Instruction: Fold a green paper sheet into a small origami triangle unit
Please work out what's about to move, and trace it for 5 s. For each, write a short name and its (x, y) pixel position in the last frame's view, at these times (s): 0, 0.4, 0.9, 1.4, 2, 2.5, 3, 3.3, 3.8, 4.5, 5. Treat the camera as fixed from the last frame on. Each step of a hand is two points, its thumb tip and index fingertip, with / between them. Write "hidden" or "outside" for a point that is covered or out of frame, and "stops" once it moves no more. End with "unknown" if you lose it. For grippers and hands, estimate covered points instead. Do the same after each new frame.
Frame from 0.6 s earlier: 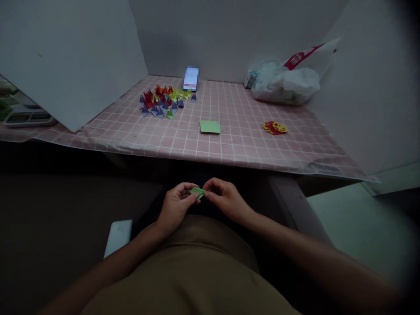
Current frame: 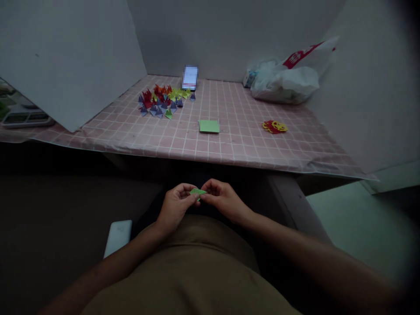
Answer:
small folded green paper: (198, 192) (197, 192) (195, 192) (200, 193) (201, 189) (200, 193) (200, 195) (200, 197) stops

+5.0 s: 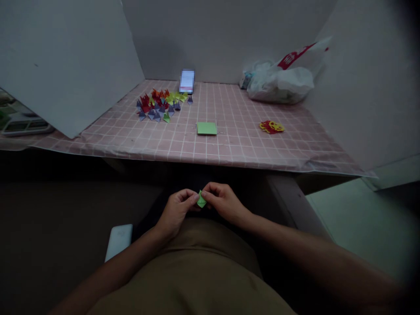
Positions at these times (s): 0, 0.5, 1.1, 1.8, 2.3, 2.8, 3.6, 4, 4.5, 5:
small folded green paper: (201, 200) (201, 199) (201, 199) (203, 205) (202, 195) (199, 195) stops
left hand: (201, 196)/(200, 200) (202, 196)/(200, 200) (202, 198)/(199, 201) (203, 202)/(199, 205) (200, 196)/(197, 195) (200, 196)/(196, 194) (195, 194)/(195, 191) (197, 195)/(191, 188) (198, 195)/(194, 202) (200, 196)/(195, 205)
right hand: (201, 193)/(204, 200) (200, 193)/(203, 200) (201, 192)/(202, 200) (200, 195)/(203, 195) (204, 188)/(207, 191) (200, 194)/(202, 193) (202, 196)/(200, 195) (198, 193)/(202, 199) stops

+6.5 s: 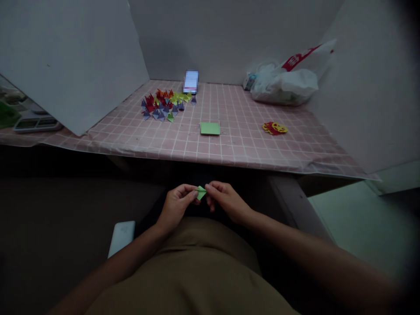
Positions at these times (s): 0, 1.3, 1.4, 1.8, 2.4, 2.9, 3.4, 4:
small folded green paper: (201, 192) (202, 197) (199, 194) (199, 194) (201, 195) (202, 201) (198, 197) (197, 195)
right hand: (204, 185)/(207, 195) (205, 192)/(206, 198) (205, 193)/(203, 192) (203, 195)/(204, 199) (203, 192)/(205, 193) (204, 194)/(204, 197) (205, 195)/(196, 194) (206, 192)/(198, 190)

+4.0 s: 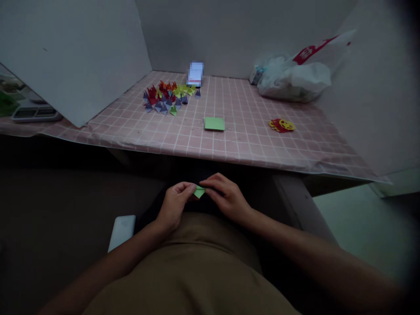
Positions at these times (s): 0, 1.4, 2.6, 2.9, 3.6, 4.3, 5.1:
right hand: (209, 189)/(201, 186) (206, 190)/(207, 190) (207, 190)/(206, 191) (205, 191)/(208, 193) (206, 191)/(207, 191) (205, 193)/(207, 192) (204, 194)/(203, 198)

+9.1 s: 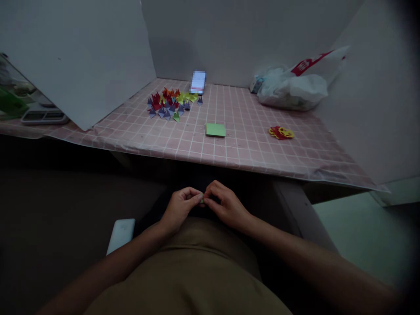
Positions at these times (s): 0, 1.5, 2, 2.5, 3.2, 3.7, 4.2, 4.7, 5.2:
right hand: (206, 199)/(207, 203) (208, 197)/(209, 202) (206, 197)/(209, 194) (207, 199)/(209, 196) (207, 200)/(209, 195) (206, 200)/(208, 195) (206, 197)/(208, 195) (205, 196)/(209, 197) (203, 197)/(207, 198)

